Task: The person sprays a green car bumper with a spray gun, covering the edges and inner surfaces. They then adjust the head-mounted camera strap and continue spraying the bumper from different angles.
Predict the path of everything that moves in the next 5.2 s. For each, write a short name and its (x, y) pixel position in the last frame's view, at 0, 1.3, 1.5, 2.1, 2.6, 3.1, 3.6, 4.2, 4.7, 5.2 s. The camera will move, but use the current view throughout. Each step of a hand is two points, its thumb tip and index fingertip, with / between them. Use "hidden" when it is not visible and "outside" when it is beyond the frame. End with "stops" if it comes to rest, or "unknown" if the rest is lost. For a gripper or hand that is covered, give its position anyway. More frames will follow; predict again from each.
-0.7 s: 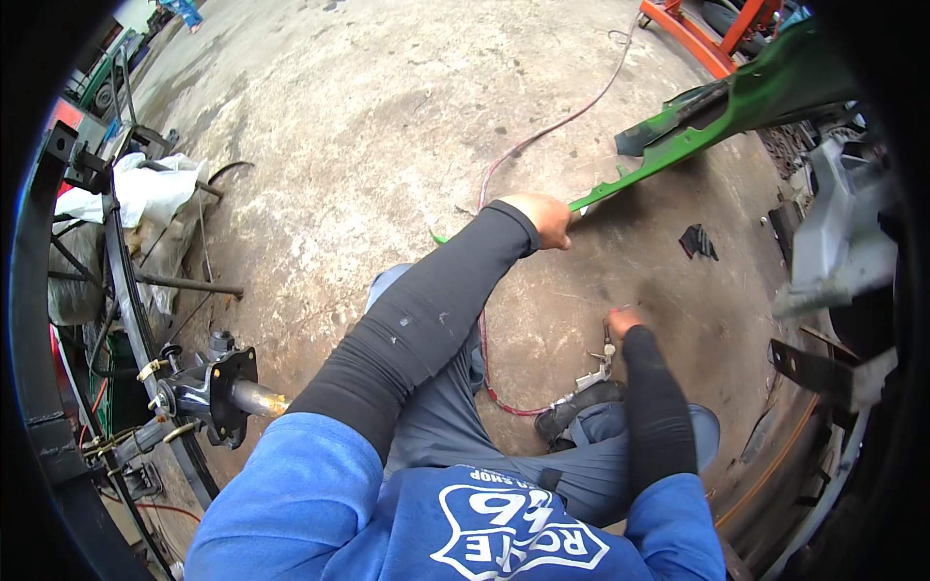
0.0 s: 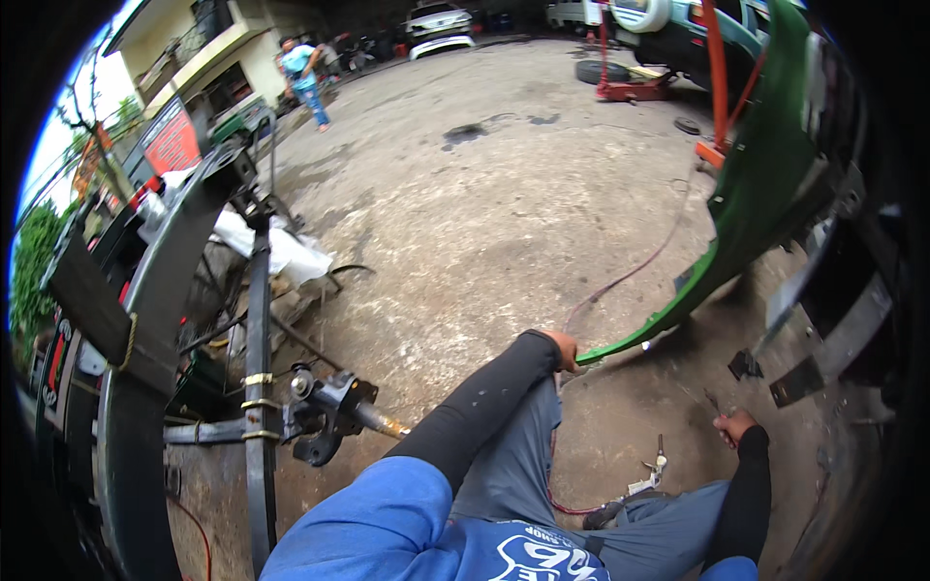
wire brush with red handle: (719, 413) (829, 457) hidden (866, 335) (869, 384) (772, 435) (772, 405) (768, 424) (772, 410) (760, 426)
left hand: (571, 369)/(563, 362) (672, 426)/(669, 421) (659, 422)/(653, 416) (663, 416)/(657, 409) (660, 412)/(655, 406) (651, 410)/(645, 403) (652, 406)/(645, 400) (658, 408)/(654, 405) (663, 410)/(657, 404) (652, 406)/(646, 401)
right hand: (717, 424)/(724, 432) (803, 481)/(815, 474) unknown

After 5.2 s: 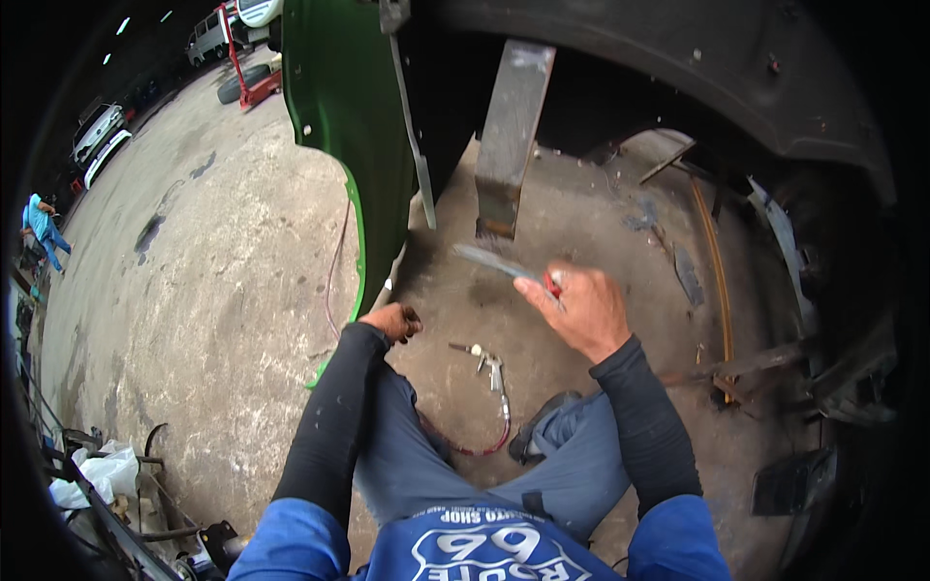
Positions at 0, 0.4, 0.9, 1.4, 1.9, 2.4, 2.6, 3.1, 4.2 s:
wire brush with red handle: (511, 269) (503, 275) (512, 214) (516, 254) (526, 262) (519, 272) (517, 212) (526, 144) (528, 277)
right hand: (523, 276)/(557, 291) (510, 279)/(557, 295) (522, 259)/(567, 279) (524, 262)/(564, 287) (519, 274)/(564, 298) (523, 277)/(563, 300) (524, 245)/(565, 272) (563, 208)/(586, 253) (526, 287)/(567, 307)

